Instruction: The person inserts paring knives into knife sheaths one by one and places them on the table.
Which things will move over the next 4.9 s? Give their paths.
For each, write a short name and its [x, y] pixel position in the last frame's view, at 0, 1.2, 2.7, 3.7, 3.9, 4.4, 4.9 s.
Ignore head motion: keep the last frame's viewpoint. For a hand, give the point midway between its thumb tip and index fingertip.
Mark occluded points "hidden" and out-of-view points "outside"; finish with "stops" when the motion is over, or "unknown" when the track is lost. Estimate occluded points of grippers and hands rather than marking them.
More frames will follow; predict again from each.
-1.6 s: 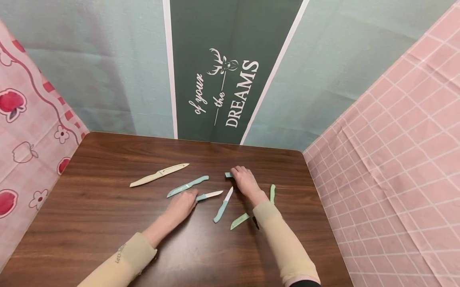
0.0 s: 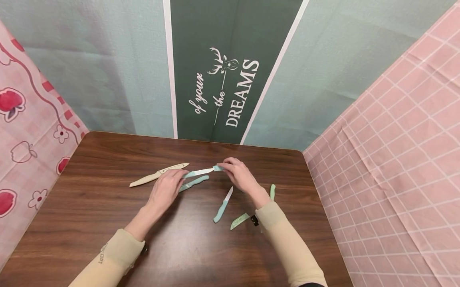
light blue knife sheath: [219, 167] [218, 168] [213, 171] [210, 172] stops
right hand: [224, 169] [222, 171] [217, 172] [214, 173] stops

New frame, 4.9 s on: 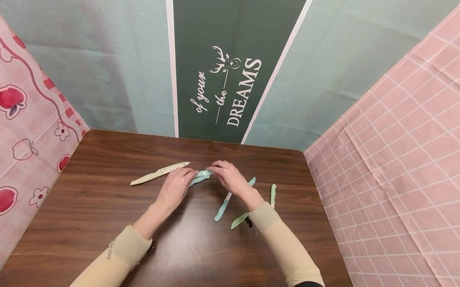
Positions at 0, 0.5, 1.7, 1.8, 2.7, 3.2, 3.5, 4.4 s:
light blue paring knife: [201, 173] [200, 176] [196, 190] [195, 191] [193, 195] stops
light blue knife sheath: [211, 171] [209, 175] [204, 187] [203, 187] [201, 192] stops
left hand: [198, 176] [196, 180] [191, 196] [190, 197] [188, 199] stops
right hand: [214, 173] [212, 176] [206, 187] [206, 188] stops

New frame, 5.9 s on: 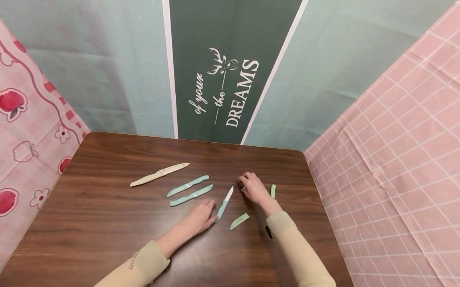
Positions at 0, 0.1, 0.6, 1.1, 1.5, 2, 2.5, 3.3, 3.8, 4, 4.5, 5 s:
light blue paring knife: [224, 204] [225, 204] [226, 203] [227, 204] [226, 203] [218, 206] [218, 206] [212, 190] [207, 181] [206, 179] stops
light blue knife sheath: [244, 188] [245, 188] [245, 189] [245, 189] [245, 189] [244, 188] [242, 182] [238, 171] [235, 172] [233, 172] [229, 173] [228, 174]
left hand: [220, 214] [222, 215] [229, 215] [228, 212] [225, 210] [218, 211] [217, 210] [213, 191] [207, 183] [206, 180] stops
right hand: [246, 185] [248, 185] [252, 187] [252, 186] [253, 187] [252, 186] [249, 184] [243, 174] [240, 173] [237, 173] [233, 174] [232, 175]

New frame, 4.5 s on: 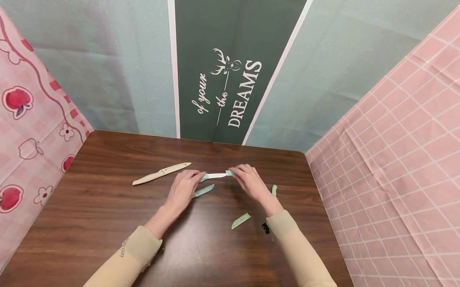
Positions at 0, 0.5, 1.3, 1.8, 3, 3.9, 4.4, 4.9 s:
light blue knife sheath: [231, 173] [230, 174] [229, 174] [224, 175] [220, 176] stops
right hand: [235, 174] [234, 175] [233, 175] [228, 177] [225, 178] stops

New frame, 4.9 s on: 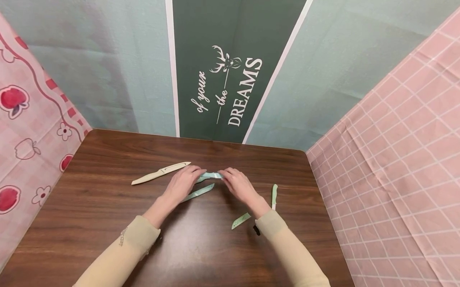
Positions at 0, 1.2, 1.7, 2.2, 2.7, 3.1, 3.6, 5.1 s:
left hand: [205, 174] [210, 166] [210, 167] [209, 168] [210, 167] [210, 168] [209, 168] [234, 198]
right hand: [224, 177] [229, 173] [229, 173] [228, 173] [228, 173] [229, 173] [230, 173] [261, 183]

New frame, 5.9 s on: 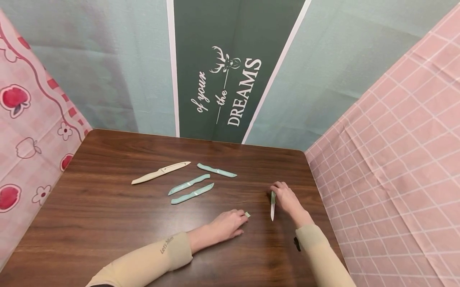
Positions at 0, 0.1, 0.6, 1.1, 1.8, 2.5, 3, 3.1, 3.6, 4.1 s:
light green paring knife: [273, 203] [273, 202] [272, 203] [267, 199] [266, 194] [262, 185] [255, 184] [254, 184] [247, 180] [241, 179]
light green knife sheath: [245, 215] [246, 215] [244, 214] [244, 215] [237, 212] [219, 198] [209, 189] [208, 186] [209, 176] [211, 174]
left hand: [249, 229] [250, 229] [246, 224] [242, 220] [237, 214] [221, 203] [212, 191] [211, 188] [211, 177] [212, 174]
right hand: [279, 194] [279, 194] [278, 198] [276, 196] [275, 196] [269, 189] [260, 188] [259, 188] [251, 182] [244, 181]

